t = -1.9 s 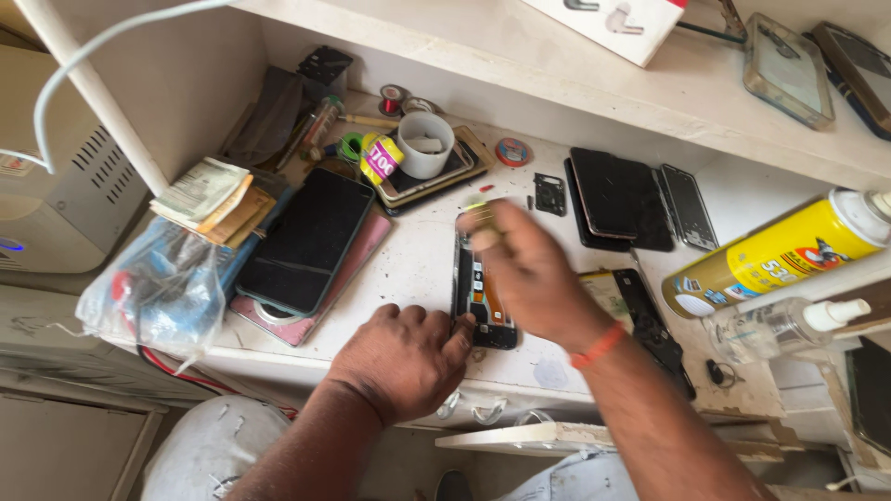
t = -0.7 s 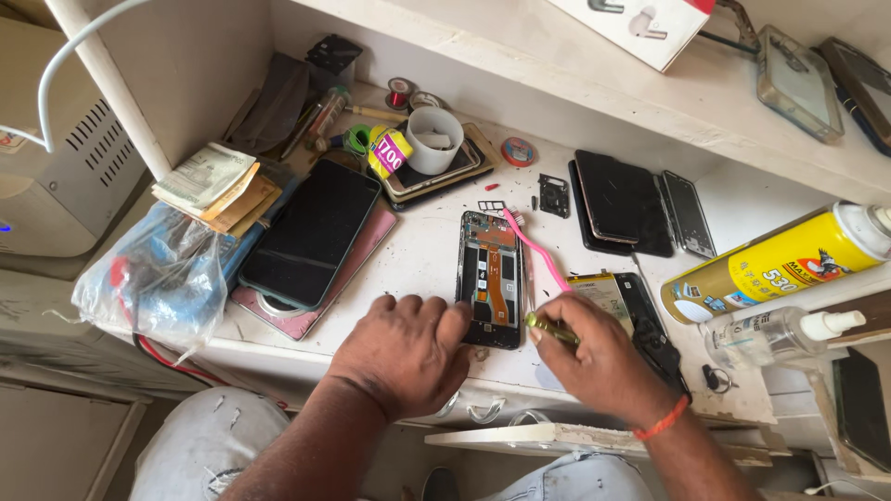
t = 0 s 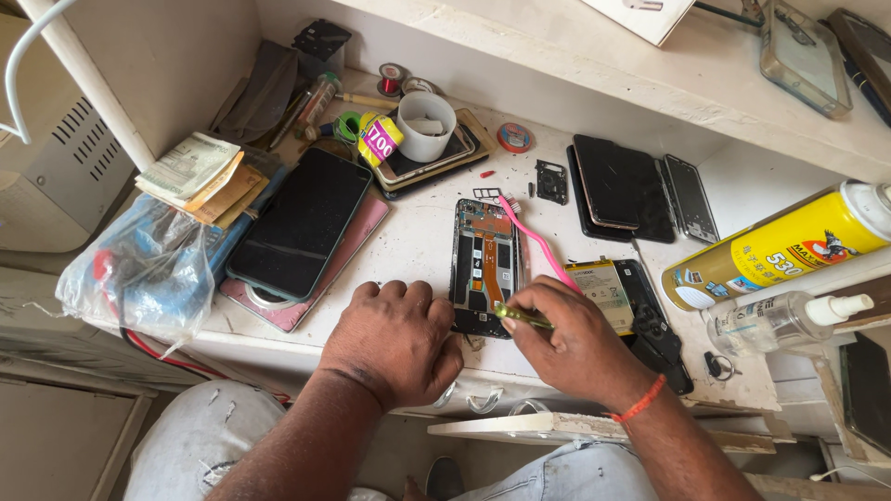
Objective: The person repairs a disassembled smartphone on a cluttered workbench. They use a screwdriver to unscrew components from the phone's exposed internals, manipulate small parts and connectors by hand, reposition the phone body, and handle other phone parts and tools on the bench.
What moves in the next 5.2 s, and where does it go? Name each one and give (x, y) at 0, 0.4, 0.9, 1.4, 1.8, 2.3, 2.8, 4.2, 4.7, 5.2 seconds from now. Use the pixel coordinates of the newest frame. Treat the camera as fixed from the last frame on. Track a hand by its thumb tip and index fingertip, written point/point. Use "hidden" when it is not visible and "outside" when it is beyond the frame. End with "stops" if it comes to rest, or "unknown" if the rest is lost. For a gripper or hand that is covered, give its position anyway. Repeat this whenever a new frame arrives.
yellow-green precision screwdriver: (523, 317) (476, 303) (469, 309) (476, 322) (486, 308) (471, 311) (473, 310) (462, 286) stops
left hand: (447, 346)/(429, 326) (443, 344)/(426, 327) (442, 343)/(426, 325) (442, 347)/(428, 323) (442, 344)/(427, 323) (441, 342)/(431, 314) (442, 341)/(431, 313) (438, 335)/(438, 311) (437, 333)/(436, 315) (439, 332)/(442, 309)
right hand: (510, 326)/(515, 315) (473, 319)/(471, 303) (470, 324)/(464, 309) (478, 333)/(465, 316) (476, 322)/(472, 307) (474, 326)/(462, 310) (473, 322)/(464, 309) (469, 317)/(460, 306) (459, 324)/(457, 305) (460, 322)/(458, 304)

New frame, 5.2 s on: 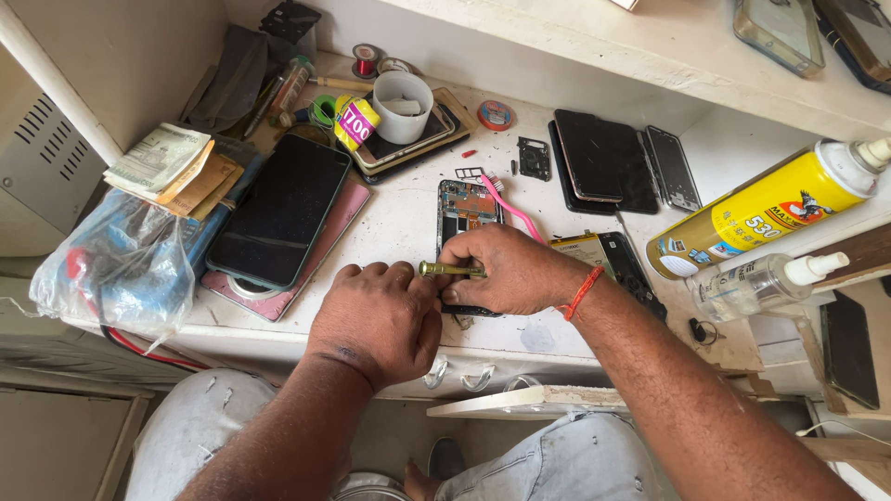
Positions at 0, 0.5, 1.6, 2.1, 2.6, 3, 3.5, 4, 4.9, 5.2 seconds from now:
yellow-green precision screwdriver: (451, 270) (456, 260) (459, 272) (464, 265) (462, 264) (459, 262) (454, 263) (459, 247) (501, 257) (496, 259)
left hand: (427, 313)/(429, 290) (428, 317)/(416, 303) (428, 318)/(412, 301) stops
right hand: (447, 302)/(445, 285) (451, 285)/(448, 278) (459, 287)/(456, 277) (451, 287)/(457, 286) (452, 286)/(450, 277) (448, 284)/(448, 278) (452, 285)/(450, 279) (450, 265)/(449, 266) (494, 261)/(541, 212) (488, 264)/(529, 214)

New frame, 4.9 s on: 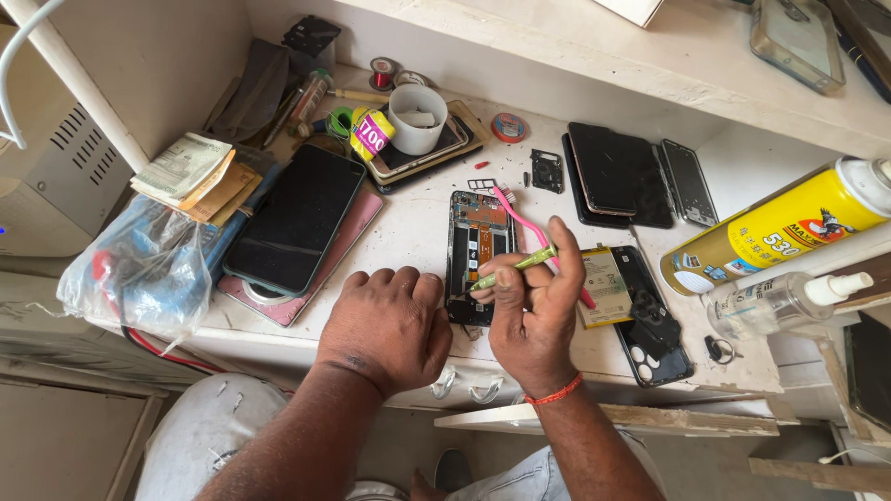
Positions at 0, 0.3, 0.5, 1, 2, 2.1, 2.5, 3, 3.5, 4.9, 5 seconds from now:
yellow-green precision screwdriver: (512, 269) (507, 271) (509, 270) (492, 273) (482, 257) (474, 270) (480, 269) (479, 263) (507, 223) (393, 200) (393, 200)
left hand: (437, 319)/(421, 305) (442, 322)/(422, 305) (441, 322)/(421, 306) (439, 322)/(421, 304) (444, 328)/(435, 286) (446, 330)/(434, 274) (448, 330)/(434, 276) (452, 329)/(435, 276) (433, 230)/(432, 210) (449, 332)/(458, 271) (448, 326)/(460, 275)
right hand: (505, 272)/(553, 225) (498, 275)/(540, 226) (499, 276)/(540, 228) (480, 275)/(509, 228) (453, 266)/(463, 230) (458, 271)/(458, 235) (463, 272)/(464, 230) (470, 268)/(472, 253) (497, 235)/(490, 215) (581, 278)/(618, 277) (595, 262)/(613, 272)

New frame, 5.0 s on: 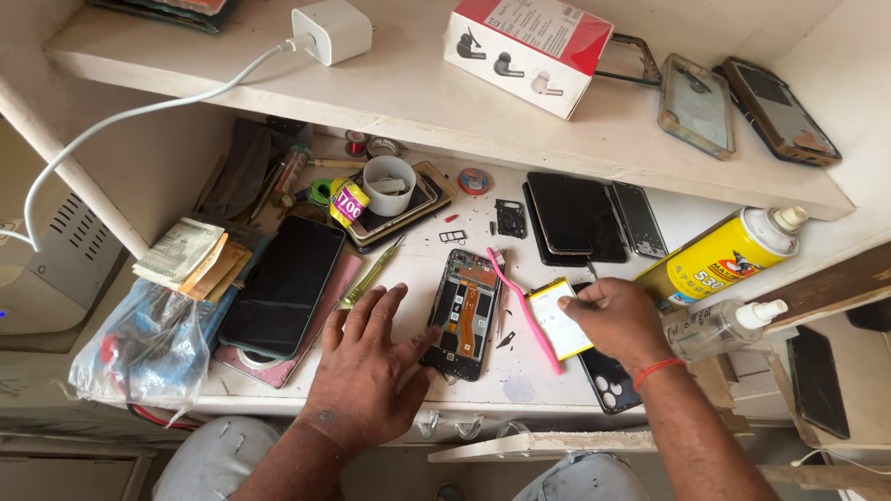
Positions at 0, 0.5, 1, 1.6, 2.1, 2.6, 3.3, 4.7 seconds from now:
opened smartphone body with exposed internals: (461, 315) (447, 317) stops
phone battery with yellow edges: (561, 319) (511, 290) (442, 323) (438, 324) (431, 325) (436, 336) stops
left hand: (428, 377)/(436, 329) (427, 391)/(424, 360) (432, 399)/(410, 315) (432, 399)/(422, 335) (436, 397)/(430, 342) (433, 396)/(434, 346) (427, 397)/(423, 347) (446, 395)/(420, 319)
right hand: (559, 302)/(576, 309) (536, 277)/(536, 278) (466, 310)/(466, 318) (454, 317)/(472, 331) (451, 325)/(473, 285) (453, 314)/(454, 303) (505, 298)/(499, 284) (645, 353)/(640, 347)

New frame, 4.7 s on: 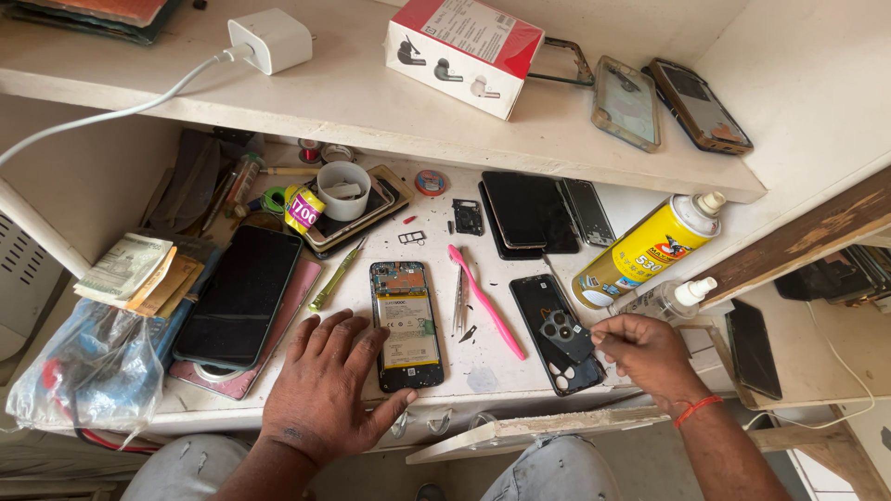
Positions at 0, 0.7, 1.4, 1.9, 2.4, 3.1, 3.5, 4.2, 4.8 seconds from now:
opened smartphone body with exposed internals: (405, 324) (406, 319) (391, 333) (392, 334) (392, 332) (394, 327) (389, 329) (387, 338) (387, 338)
black camera lens cover plate: (562, 335) (477, 290) (407, 294) (407, 297) (406, 295) (407, 293) (444, 277) (580, 271) (582, 286)
left hand: (409, 395)/(380, 322) (451, 368)/(393, 290) (400, 385)/(370, 298) (406, 374)/(371, 290) (404, 371)/(391, 304) (404, 371)/(387, 302) (412, 370)/(386, 290) (539, 351)/(552, 342) (540, 353)/(549, 341)
right hand: (597, 340)/(593, 335) (519, 290)/(511, 285) (446, 295)/(441, 290) (444, 296)/(439, 293) (441, 293)/(438, 293) (438, 290)/(437, 288) (480, 279)/(477, 273) (617, 281)/(613, 274) (621, 300)/(619, 295)

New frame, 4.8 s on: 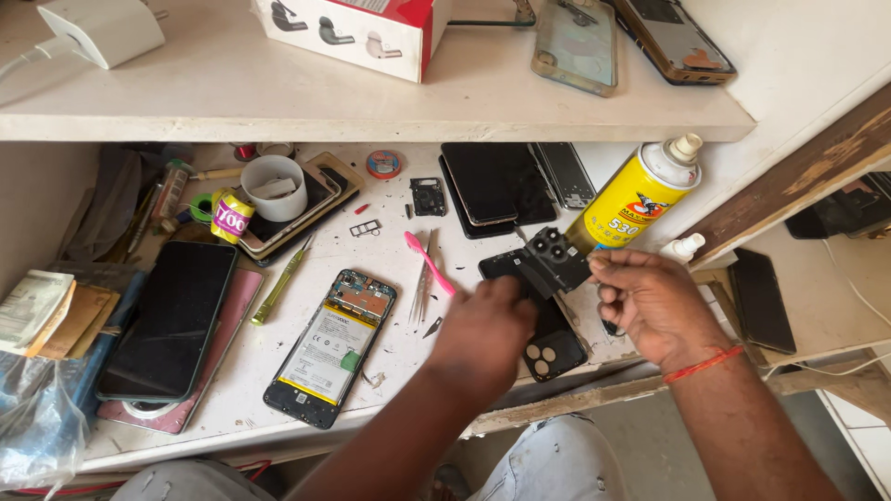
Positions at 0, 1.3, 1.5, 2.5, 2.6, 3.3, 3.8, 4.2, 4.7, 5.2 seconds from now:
black camera lens cover plate: (553, 260) (517, 296) (510, 302) (510, 302) (510, 302) (510, 302) (510, 302) (510, 302) (510, 302) (521, 302)
left hand: (511, 340)/(521, 325) (325, 320)/(316, 309) (330, 319)/(315, 298) (316, 363)/(322, 319) (317, 364)/(322, 319) (317, 365)/(323, 323) (316, 364)/(320, 323) (316, 366)/(319, 323) (348, 385)/(308, 306) (323, 386)/(339, 287)
right hand: (599, 269)/(598, 264) (437, 303)/(435, 295) (373, 309)/(370, 299) (356, 330)/(338, 299) (363, 331)/(340, 299) (365, 328)/(334, 303) (363, 322)/(338, 306) (354, 309)/(348, 316) (514, 290)/(497, 272) (555, 338)/(509, 275)

